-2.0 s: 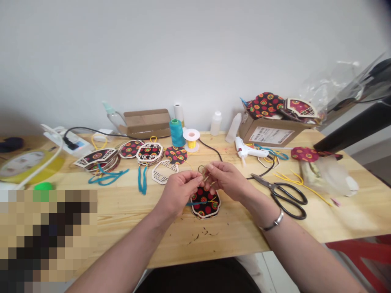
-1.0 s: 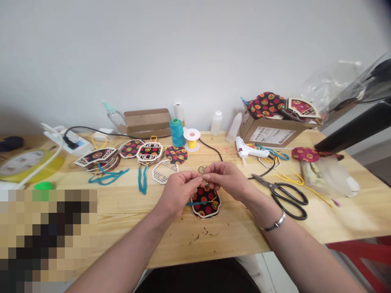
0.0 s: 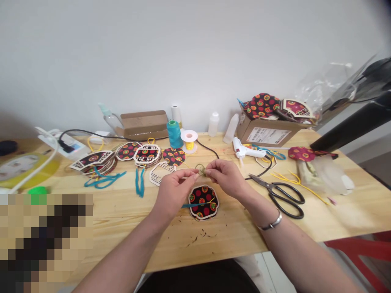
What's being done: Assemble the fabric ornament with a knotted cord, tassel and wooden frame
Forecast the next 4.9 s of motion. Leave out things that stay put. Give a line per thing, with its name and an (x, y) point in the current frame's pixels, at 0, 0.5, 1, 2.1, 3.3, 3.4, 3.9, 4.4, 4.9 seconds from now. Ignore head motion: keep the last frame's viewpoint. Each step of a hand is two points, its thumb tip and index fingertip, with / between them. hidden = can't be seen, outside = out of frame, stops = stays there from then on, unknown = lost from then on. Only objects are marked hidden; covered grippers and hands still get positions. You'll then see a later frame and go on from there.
left hand: (200, 175)/(200, 178) (205, 184)/(208, 187) (205, 184)/(208, 187) (200, 179)/(203, 181) (197, 173)/(198, 176) (197, 172)/(198, 175) (198, 172)/(197, 175) (200, 174)/(199, 176) (206, 179)/(205, 185)
right hand: (206, 171)/(207, 175) (202, 169)/(207, 174) (201, 171)/(207, 173) (200, 174)/(202, 179) (202, 174)/(205, 180) (200, 175)/(203, 181) (199, 184)/(198, 186) (203, 168)/(204, 177) (200, 170)/(206, 176)

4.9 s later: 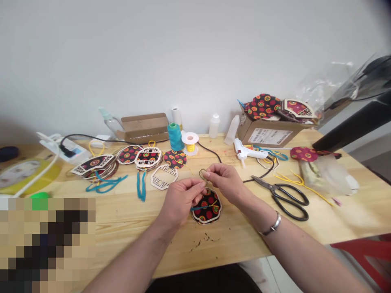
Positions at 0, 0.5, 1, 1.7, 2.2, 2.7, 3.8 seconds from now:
right hand: (202, 173)/(208, 178) (199, 181)/(202, 179) (203, 174)/(203, 183) stops

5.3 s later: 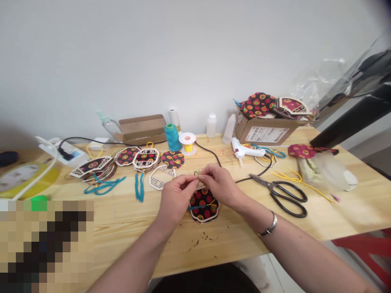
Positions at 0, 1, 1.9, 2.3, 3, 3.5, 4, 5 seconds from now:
left hand: (199, 180)/(200, 181) (201, 179)/(201, 181) (197, 176)/(195, 177) (195, 176)/(192, 182) (199, 178)/(199, 179) (204, 180)/(204, 184) (202, 179)/(201, 180) (203, 180)/(203, 181)
right hand: (200, 175)/(202, 180) (201, 173)/(200, 179) (199, 181)/(199, 185) (199, 187)/(197, 190) (198, 174)/(199, 180) (197, 174)/(203, 178) (197, 183)/(199, 172) (199, 180)/(201, 179)

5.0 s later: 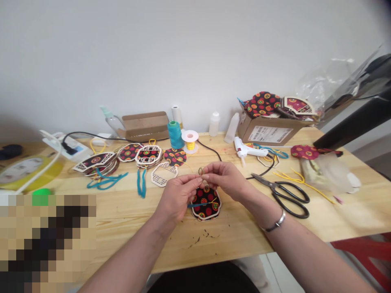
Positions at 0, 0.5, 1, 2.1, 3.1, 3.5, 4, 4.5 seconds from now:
right hand: (201, 178)/(203, 176) (204, 174)/(206, 179) (202, 173)/(207, 179) (206, 171)/(208, 176) (202, 170)/(207, 176) (202, 171)/(208, 175) (203, 173)/(205, 178) (203, 175)/(204, 179)

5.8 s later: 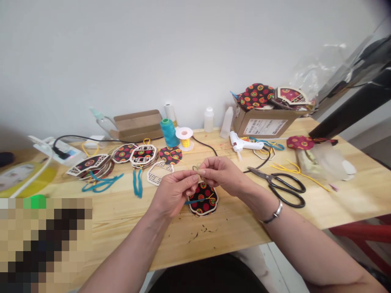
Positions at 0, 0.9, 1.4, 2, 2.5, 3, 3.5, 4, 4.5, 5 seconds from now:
left hand: (200, 177)/(201, 175) (196, 172)/(193, 173) (196, 171)/(195, 173) (196, 171)/(194, 172) (196, 171)/(194, 171) (195, 171)/(193, 170) (195, 171)/(192, 171) (194, 170)/(193, 171) (194, 171)/(192, 171) (193, 170)/(188, 173)
right hand: (197, 172)/(203, 174) (200, 169)/(205, 175) (198, 170)/(199, 175) (198, 174)/(198, 180) (200, 175)/(199, 181) (202, 168)/(208, 180) (195, 174)/(200, 177) (200, 169)/(196, 175) (198, 177)/(194, 176) (198, 177)/(196, 178)

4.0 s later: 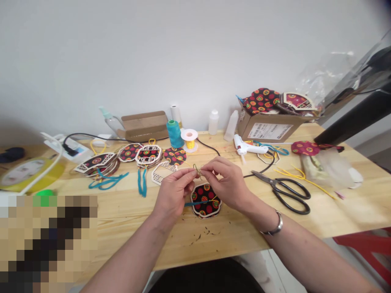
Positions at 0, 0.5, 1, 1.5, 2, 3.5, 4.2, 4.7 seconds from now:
left hand: (199, 172)/(198, 172) (199, 172)/(197, 172) (198, 171)/(193, 174) (198, 171)/(192, 176) (198, 171)/(191, 179) (204, 173)/(202, 178) stops
right hand: (205, 170)/(201, 176) (203, 178)/(199, 177) (203, 179)/(201, 180) (202, 180)/(204, 184) (202, 180)/(205, 186) (200, 172)/(197, 168) (196, 179)/(195, 173) (202, 170)/(200, 172)

